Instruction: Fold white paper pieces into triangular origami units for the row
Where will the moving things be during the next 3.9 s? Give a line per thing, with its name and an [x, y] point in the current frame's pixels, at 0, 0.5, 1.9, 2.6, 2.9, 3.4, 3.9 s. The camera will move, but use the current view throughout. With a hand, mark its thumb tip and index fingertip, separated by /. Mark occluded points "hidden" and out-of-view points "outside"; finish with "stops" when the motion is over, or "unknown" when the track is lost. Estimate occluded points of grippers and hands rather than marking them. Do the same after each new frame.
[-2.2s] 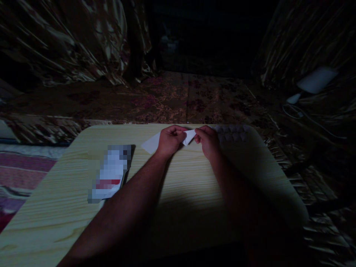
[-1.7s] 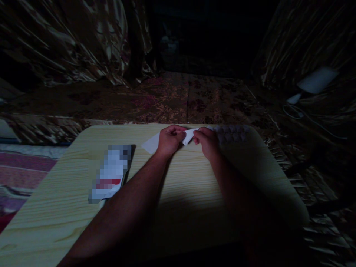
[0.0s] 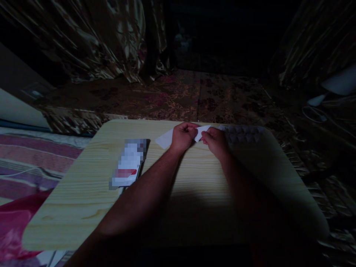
folded white origami paper: [200, 133] [199, 133] [198, 128] [198, 126] [198, 126] [194, 130] [191, 137]
left hand: [199, 130]/[197, 128] [197, 129]/[197, 127] [195, 127]/[192, 120] [194, 126]/[192, 125] [197, 129]/[194, 125] [200, 135]/[198, 133] [196, 128]/[192, 128]
right hand: [202, 132]/[203, 139] [200, 133]/[201, 139] [197, 137]/[200, 141] [198, 136]/[200, 140] [199, 134]/[199, 140] [197, 137]/[202, 143] [195, 141]/[198, 145]

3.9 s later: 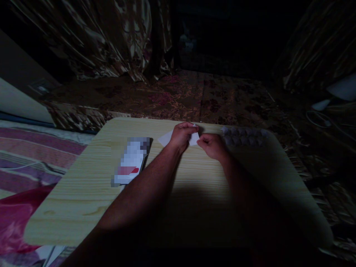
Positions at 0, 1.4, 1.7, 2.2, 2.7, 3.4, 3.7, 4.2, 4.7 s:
folded white origami paper: [194, 137] [197, 132] [196, 132] [196, 129] [196, 131] [203, 128] [204, 127] [204, 133] [204, 133]
left hand: [199, 129]/[195, 128] [201, 129]/[197, 131] [199, 127]/[195, 129] [203, 135]/[202, 133] [202, 134]/[202, 131] [198, 124]/[196, 122] [202, 130]/[199, 127] [204, 133]/[203, 129] [204, 134]/[204, 129]
right hand: [198, 141]/[201, 146] [205, 138]/[205, 140] [203, 137]/[202, 140] [203, 136]/[204, 140] [202, 137]/[204, 141] [207, 134]/[208, 138] [206, 133]/[207, 138] stops

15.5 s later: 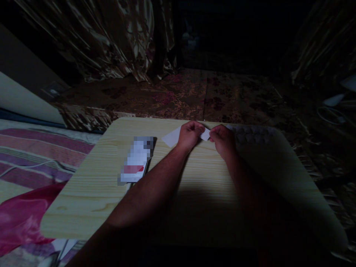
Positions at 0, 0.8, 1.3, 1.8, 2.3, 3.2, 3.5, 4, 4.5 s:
folded white origami paper: [205, 134] [208, 133] [206, 129] [206, 128] [205, 127] [207, 132] [208, 133] stops
left hand: [205, 129]/[203, 129] [207, 129]/[205, 132] [208, 129]/[203, 130] [208, 128]/[203, 130] [209, 131]/[207, 131] [211, 136]/[207, 138] [212, 138]/[208, 138] [213, 139]/[209, 140] [212, 141]/[209, 141]

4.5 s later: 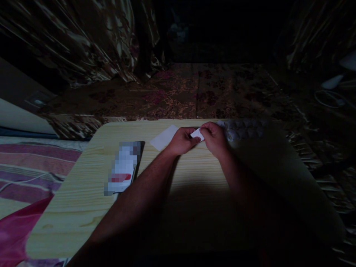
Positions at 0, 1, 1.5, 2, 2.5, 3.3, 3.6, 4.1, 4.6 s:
folded white origami paper: [198, 134] [197, 134] [196, 133] [195, 132] [195, 138] [194, 133] stops
left hand: [201, 140]/[198, 141] [201, 139]/[198, 141] [199, 138]/[198, 139] [199, 134]/[197, 135] [195, 131]/[194, 133] [193, 127]/[191, 129] [195, 130]/[193, 130] [194, 127]/[194, 128] [191, 125]/[191, 122]

